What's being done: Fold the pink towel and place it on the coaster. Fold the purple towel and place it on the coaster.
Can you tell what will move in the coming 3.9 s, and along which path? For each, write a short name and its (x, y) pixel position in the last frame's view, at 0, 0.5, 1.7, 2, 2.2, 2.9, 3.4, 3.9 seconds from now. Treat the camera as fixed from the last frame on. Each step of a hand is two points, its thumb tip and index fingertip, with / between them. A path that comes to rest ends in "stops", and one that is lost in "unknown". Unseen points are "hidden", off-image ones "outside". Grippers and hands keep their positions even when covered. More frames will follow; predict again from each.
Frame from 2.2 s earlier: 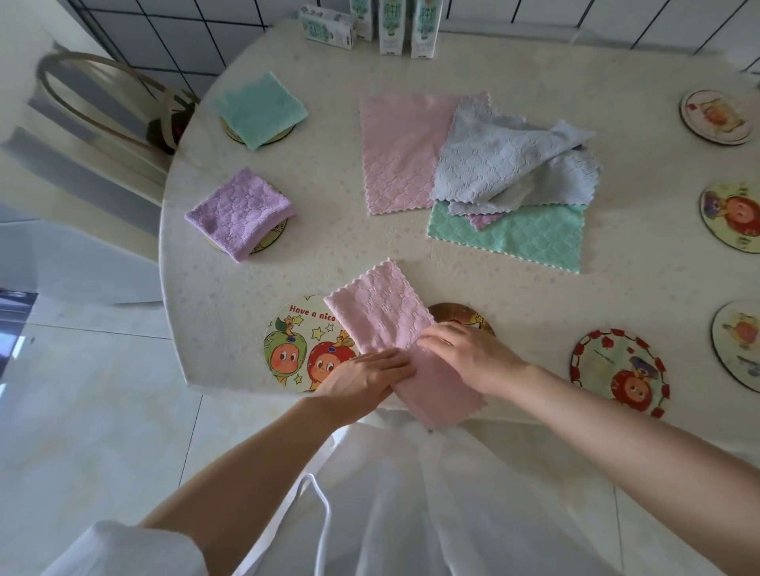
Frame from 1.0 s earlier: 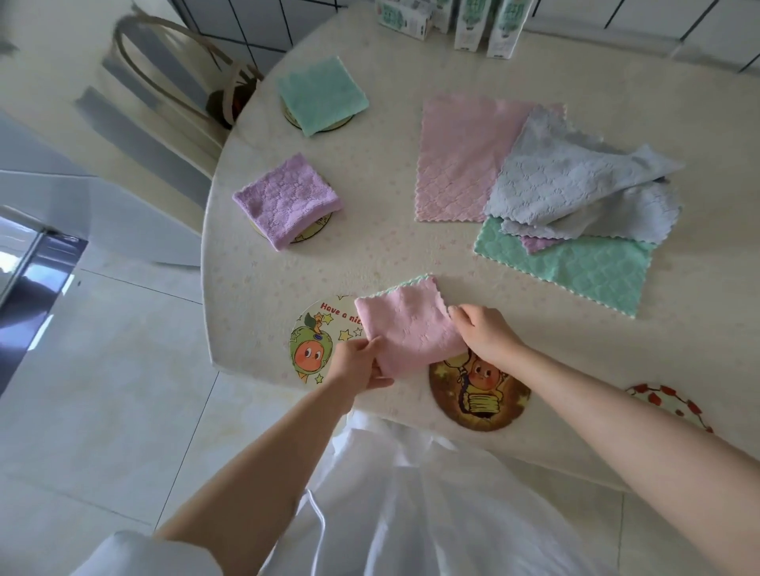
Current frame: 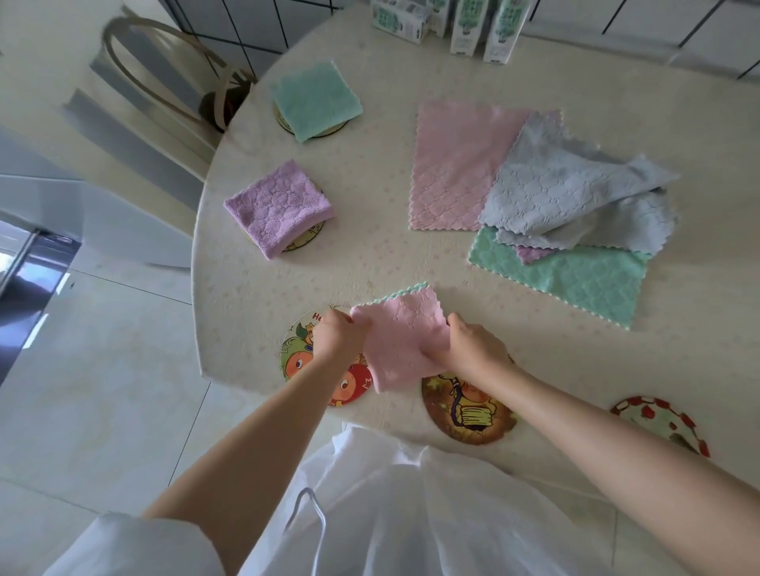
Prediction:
pink towel with green backing: (401, 337) (412, 331) (322, 358) (328, 346) stops
purple towel with grey backing: (558, 178) (558, 178) (558, 178) (558, 178) (558, 178) (558, 178) (572, 162) (604, 141)
left hand: (361, 315)/(358, 334) (396, 318)/(399, 312) (274, 344)/(268, 340) (279, 328)/(278, 309) (335, 311)/(335, 293) (509, 254)/(510, 239) (532, 194)/(531, 194) (597, 131)/(595, 135)
right hand: (424, 343)/(455, 338) (436, 360)/(450, 332) (367, 365)/(383, 359) (424, 362)/(423, 351) (482, 350)/(479, 339) (603, 254)/(597, 248) (575, 213)/(581, 189) (583, 148)/(590, 146)

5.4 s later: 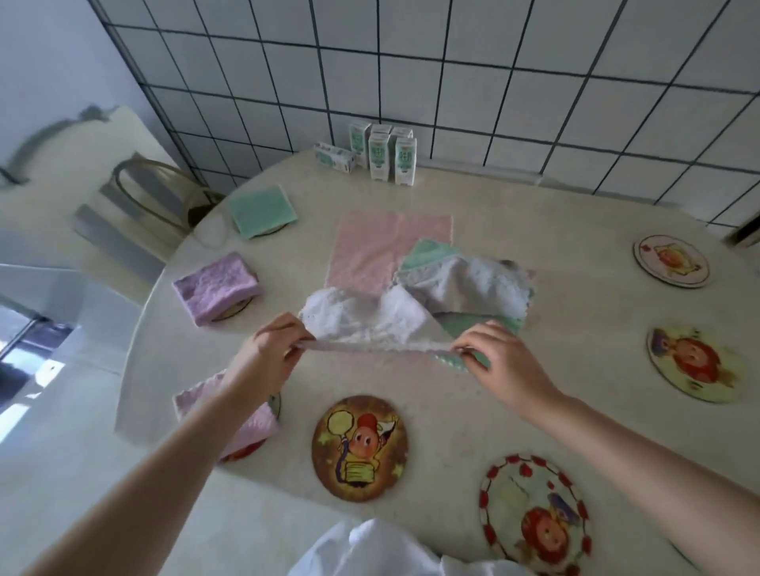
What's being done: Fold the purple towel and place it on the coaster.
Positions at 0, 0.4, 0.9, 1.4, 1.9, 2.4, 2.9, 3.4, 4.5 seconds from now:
purple towel with grey backing: (374, 321) (374, 408) (378, 402) (378, 393) (378, 390) (376, 385) (377, 388) (377, 388) (385, 420)
left hand: (300, 348)/(310, 342) (312, 490)/(323, 482) (298, 421)/(300, 416) (301, 372)/(300, 370) (303, 364)/(304, 370) (323, 386)/(319, 363) (350, 468)/(355, 424) (327, 461)/(325, 428) (405, 491)/(402, 449)
right hand: (462, 356)/(455, 352) (479, 467)/(467, 470) (451, 382)/(452, 378) (448, 354)/(444, 351) (444, 346)/(447, 347) (436, 375)/(428, 361) (450, 432)/(420, 416) (468, 443)/(433, 419) (424, 495)/(406, 484)

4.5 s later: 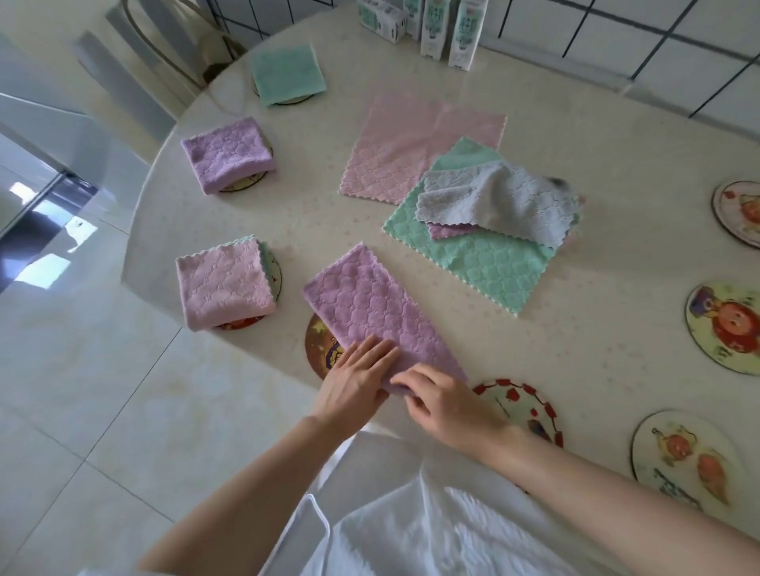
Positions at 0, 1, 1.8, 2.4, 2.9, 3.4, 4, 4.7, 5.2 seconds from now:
purple towel with grey backing: (382, 321) (363, 313) (359, 304) (356, 305) (358, 306) (352, 314) (349, 346) (354, 339) (354, 339)
left hand: (390, 388)/(394, 351) (345, 333)/(347, 349) (321, 290)/(333, 302) (339, 326)/(329, 331) (338, 317)/(331, 328) (332, 319)/(331, 316) (315, 347)/(310, 354) (353, 287)/(353, 268) (453, 233)/(465, 202)
right hand: (407, 393)/(391, 380) (405, 345)/(400, 328) (383, 274)/(391, 277) (371, 299)/(399, 277) (390, 314)/(412, 302) (388, 317)/(395, 316) (388, 361)/(399, 355) (492, 296)/(491, 292) (532, 245)/(525, 227)

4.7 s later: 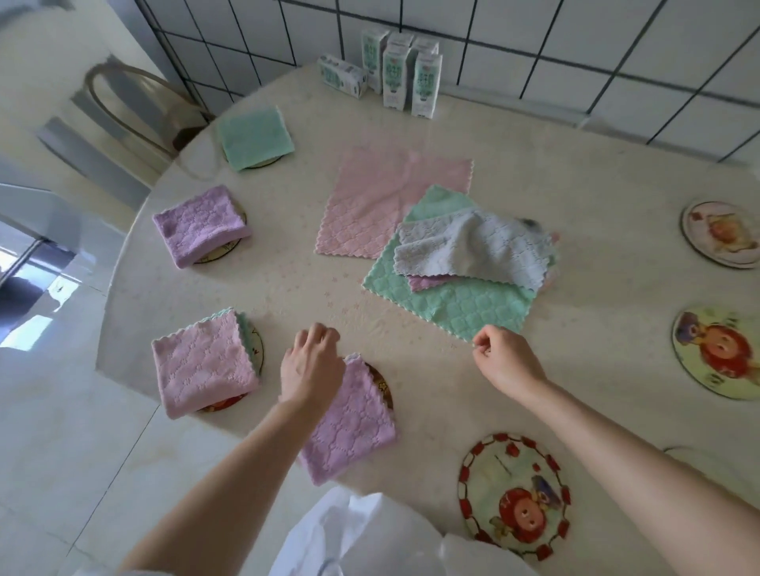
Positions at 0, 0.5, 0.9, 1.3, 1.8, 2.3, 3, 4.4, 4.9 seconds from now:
purple towel with grey backing: (473, 248) (474, 241) (473, 240) (468, 231) (501, 176) (601, 221) (515, 449) (502, 408) (508, 409)
left hand: (336, 355)/(335, 334) (432, 285)/(440, 254) (442, 256)/(439, 249) (441, 214)/(435, 212) (440, 105)/(451, 111) (465, 205)/(485, 185) (412, 526)/(433, 507) (419, 373)/(421, 393) (420, 364)/(408, 361)
right hand: (478, 350)/(477, 345) (512, 290)/(503, 272) (507, 294)/(502, 271) (522, 207)/(529, 208) (643, 128)/(629, 122) outside/(750, 226) (629, 551)/(605, 529) (589, 382)/(590, 387) (599, 387)/(604, 373)

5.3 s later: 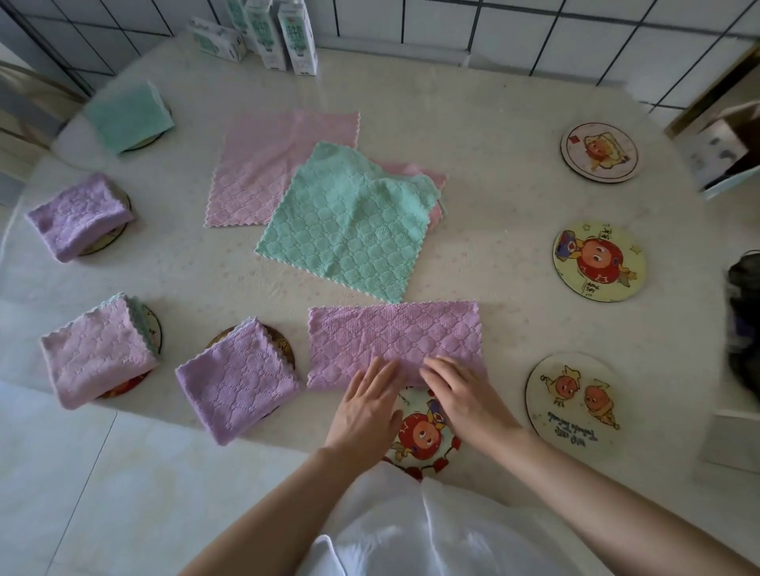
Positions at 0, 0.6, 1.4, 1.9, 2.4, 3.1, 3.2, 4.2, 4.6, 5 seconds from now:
purple towel with grey backing: (395, 342) (396, 344) (392, 367) (396, 399) (385, 360) (381, 354) (382, 355) (386, 351) (392, 353) (411, 411)
left hand: (397, 406)/(403, 363) (344, 423)/(345, 378) (412, 431)/(410, 387) (377, 447)/(396, 423) (367, 381)/(364, 391) (353, 360)/(359, 378) (358, 375)/(357, 386) (369, 368)/(364, 375) (369, 361)/(374, 362) (385, 433)/(381, 439)
right hand: (459, 402)/(428, 370) (487, 408)/(465, 384) (422, 442)/(408, 426) (465, 420)/(427, 410) (425, 382)/(428, 395) (418, 348)/(438, 362) (420, 348)/(437, 364) (408, 344)/(432, 354) (425, 360)/(430, 370) (451, 413)/(458, 415)

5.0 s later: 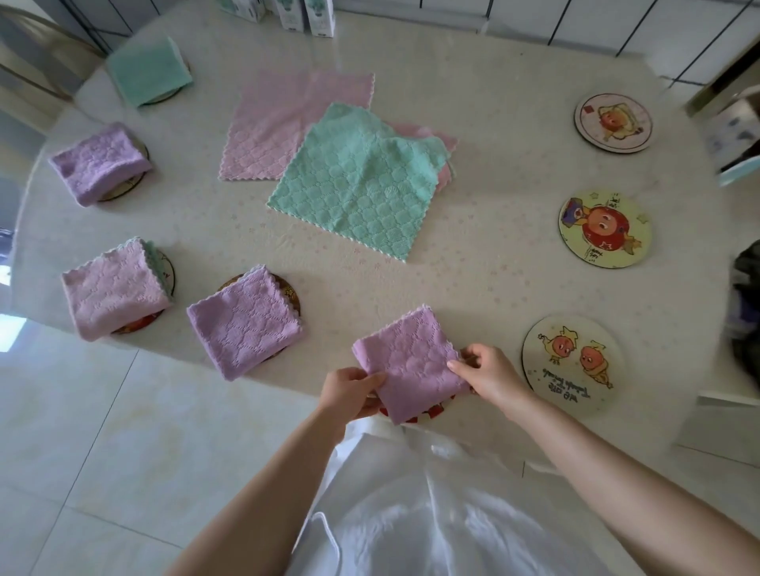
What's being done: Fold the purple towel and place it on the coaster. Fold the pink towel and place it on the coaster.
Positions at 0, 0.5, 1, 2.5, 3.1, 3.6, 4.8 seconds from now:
green and pink two-sided towel: (359, 181) (359, 181) (359, 181) (353, 147) (395, 44) (531, 52) (530, 285)
left hand: (383, 377)/(380, 384) (367, 357)/(367, 382) (339, 306)/(339, 301) (311, 185)/(317, 178) outside (426, 44)/(439, 20) (464, 320)/(474, 311)
right hand: (448, 363)/(455, 366) (453, 374)/(467, 375) (461, 310)/(458, 308) (407, 150)/(407, 153) outside (693, 0)/outside (638, 302)/(637, 300)

